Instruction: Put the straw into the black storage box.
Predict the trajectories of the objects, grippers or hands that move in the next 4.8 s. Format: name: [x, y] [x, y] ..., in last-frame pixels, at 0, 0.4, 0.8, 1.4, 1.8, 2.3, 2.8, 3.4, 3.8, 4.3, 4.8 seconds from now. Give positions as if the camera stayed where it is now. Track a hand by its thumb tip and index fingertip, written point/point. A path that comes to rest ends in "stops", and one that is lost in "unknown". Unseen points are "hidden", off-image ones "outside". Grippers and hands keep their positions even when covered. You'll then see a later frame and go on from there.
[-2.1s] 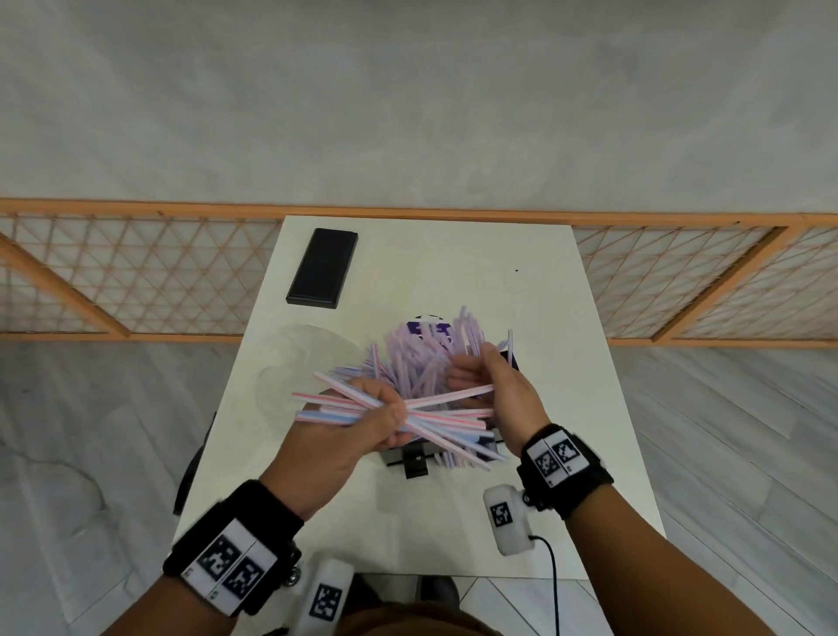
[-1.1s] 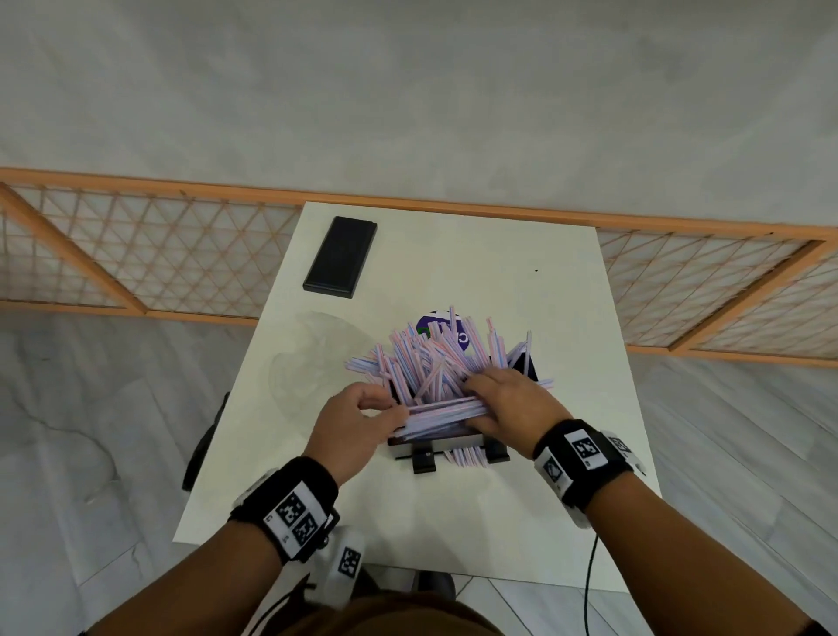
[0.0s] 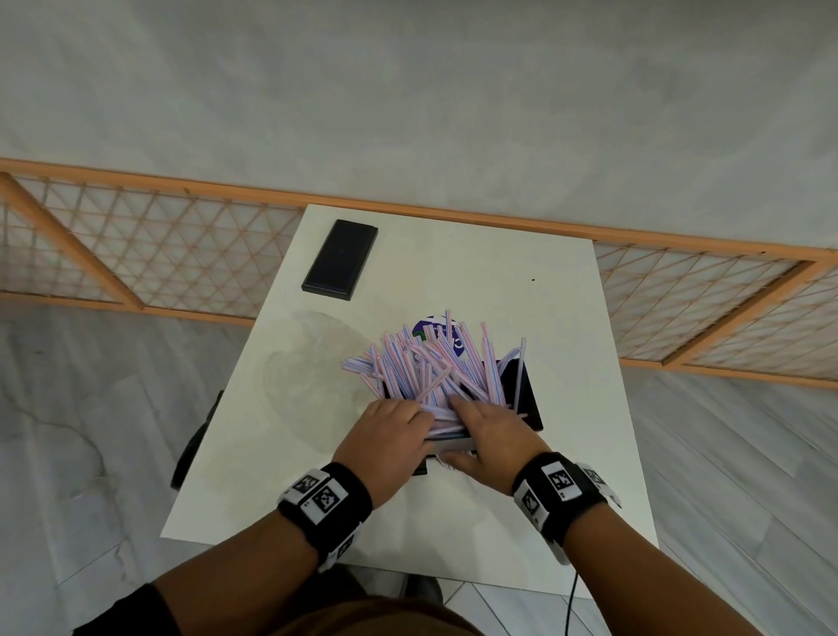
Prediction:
left hand: [432, 441]/[425, 430] [436, 426]/[432, 429] [396, 371]/[399, 377] [403, 410]/[405, 416] [420, 448]/[421, 430] [414, 450]/[408, 446] [409, 440]/[415, 428] [381, 406]/[368, 410] [408, 407]/[395, 407] [401, 429]/[394, 428] [391, 432]/[385, 403]
right hand: [442, 451]/[450, 402] [432, 447]/[445, 419] [432, 447]/[448, 413] [503, 431]/[510, 409] [444, 462]/[453, 432] [437, 456]/[445, 425] [434, 461]/[430, 433] [466, 463]/[465, 428] [454, 454]/[449, 435] [426, 435]/[411, 414] [416, 452]/[420, 426]

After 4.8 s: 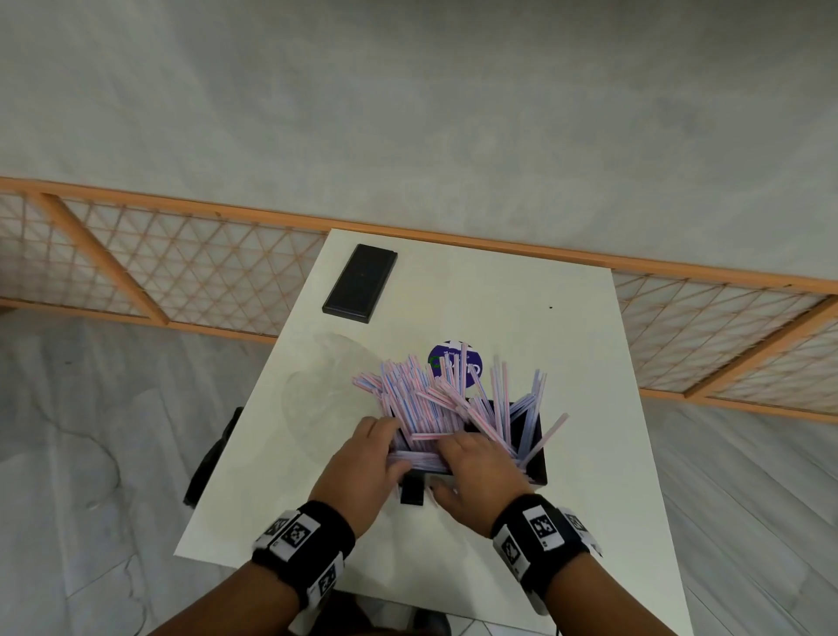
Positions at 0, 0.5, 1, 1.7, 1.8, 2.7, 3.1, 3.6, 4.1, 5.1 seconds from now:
bunch of pink and blue striped straws: [439, 420] [445, 419] [444, 417] [457, 428] [457, 427] [442, 422] [436, 421] [445, 414] [431, 412] [433, 407]
left hand: [407, 459]/[402, 429] [422, 470]/[426, 424] [418, 483]/[412, 484] [431, 468]/[430, 468] [424, 477]/[435, 476] [416, 480]/[444, 464] [424, 471]/[441, 458] [478, 480]/[458, 443] [411, 439]/[427, 423] [434, 461]/[433, 448]
right hand: [431, 481]/[436, 454] [421, 481]/[431, 454] [423, 477]/[435, 460] [535, 460]/[558, 442] [539, 447]/[571, 426] [491, 407]/[500, 415] [479, 423]/[486, 422] [495, 384]/[502, 389] [458, 446]/[449, 429] [441, 447]/[458, 445]

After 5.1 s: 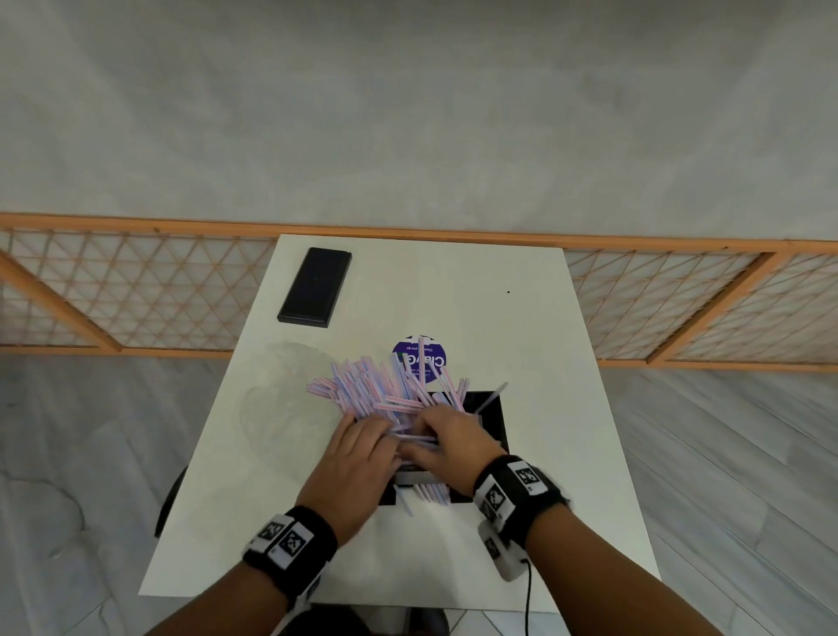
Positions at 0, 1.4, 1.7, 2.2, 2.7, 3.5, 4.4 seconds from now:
bunch of pink and blue striped straws: [393, 407] [406, 420] [398, 416] [391, 418] [379, 421] [392, 423] [390, 422]
left hand: [399, 460]/[397, 447] [383, 482]/[398, 447] [396, 485]/[410, 469] [407, 462]/[409, 443] [378, 445]/[362, 433] [392, 470]/[382, 443] [396, 451]/[384, 458]
right hand: [404, 446]/[422, 441] [464, 430]/[474, 436] [440, 423]/[454, 422] [436, 404]/[441, 408] [422, 432]/[405, 412] [418, 496]/[424, 445] [412, 495]/[423, 456]

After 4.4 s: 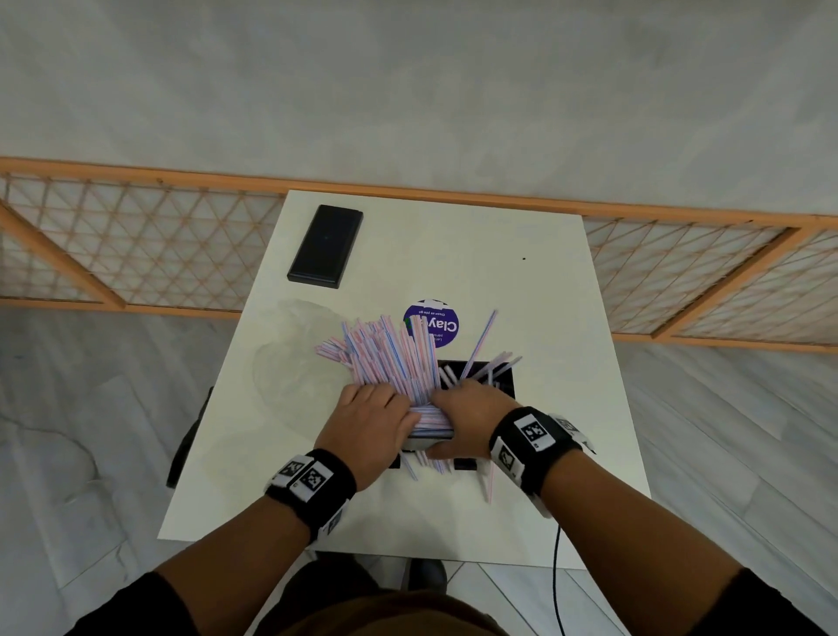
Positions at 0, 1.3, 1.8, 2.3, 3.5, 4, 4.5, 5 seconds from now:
bunch of pink and blue striped straws: [406, 383] [418, 384] [419, 380] [427, 385] [415, 380] stops
left hand: [413, 411]/[399, 418] [440, 427]/[439, 399] [444, 425]/[443, 401] [410, 386]/[423, 360] [417, 428]/[414, 401] [414, 425]/[410, 401] stops
right hand: [428, 453]/[438, 417] [490, 450]/[489, 464] [536, 546]/[528, 551] [528, 454]/[541, 468] [428, 474]/[451, 456] [417, 458]/[433, 459] [400, 452]/[414, 466] [416, 445]/[419, 461]

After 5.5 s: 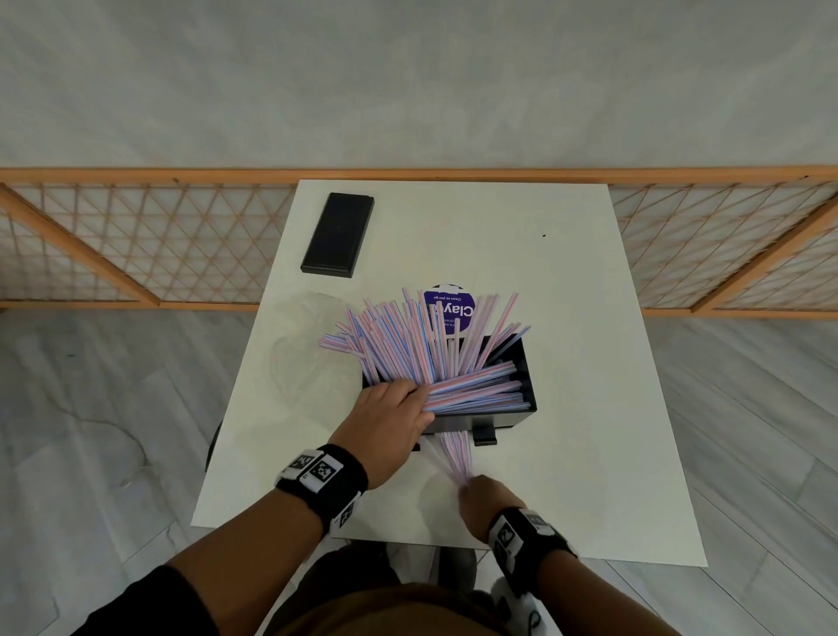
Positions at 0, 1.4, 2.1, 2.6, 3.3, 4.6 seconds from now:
bunch of pink and blue striped straws: [427, 365] [419, 367] [419, 369] [419, 366] [409, 367] [419, 364]
single striped straw: hidden [396, 506] [404, 520] [466, 509] hidden [454, 512]
left hand: [427, 412]/[425, 391] [362, 427]/[332, 365] [370, 523]/[382, 510] [411, 508]/[421, 487] [399, 404]/[406, 408] [452, 405]/[426, 354]
right hand: [472, 497]/[473, 500] [484, 374]/[481, 376] [486, 400]/[501, 398] [482, 339]/[482, 324] [420, 357]/[412, 333] [464, 300]/[473, 302]

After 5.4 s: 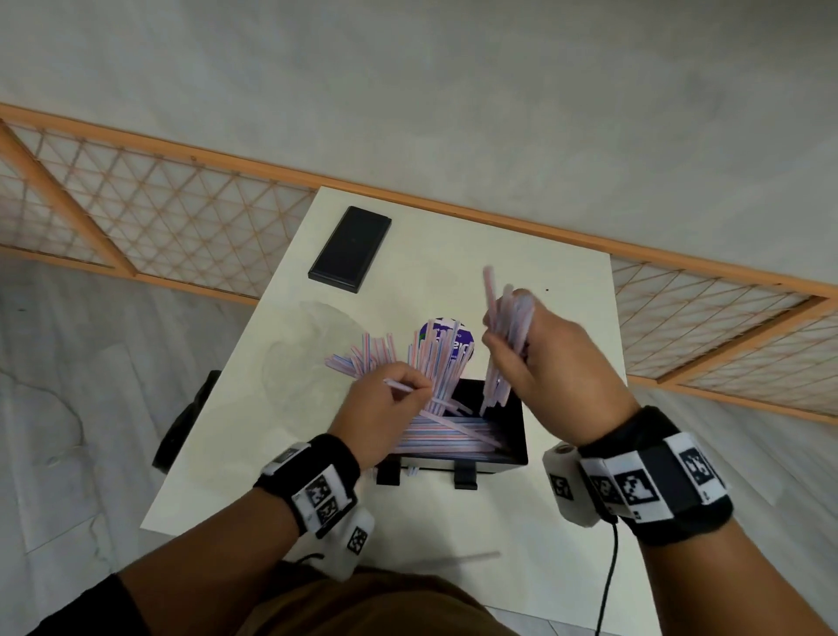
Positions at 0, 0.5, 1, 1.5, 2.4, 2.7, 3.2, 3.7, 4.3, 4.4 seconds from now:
bunch of pink and blue striped straws: [432, 400] [411, 391] [419, 402] [415, 401] [400, 384] [413, 401] [413, 396] [422, 397] stops
left hand: [425, 392]/[427, 393] [327, 351]/[321, 332] [368, 369]/[365, 364] [386, 383]/[380, 367] [431, 433]/[433, 411] [407, 435]/[393, 398] [427, 428]/[430, 423] [428, 436]/[432, 427] [427, 430]/[426, 403] [428, 430]/[425, 402]
right hand: [489, 336]/[496, 332] [422, 406]/[404, 388] [465, 427]/[460, 398] [459, 405]/[447, 367] [434, 427]/[437, 403] [429, 446]/[443, 424] [423, 472]/[429, 421] [436, 466]/[452, 432] [442, 466]/[446, 410] [449, 449]/[453, 397]

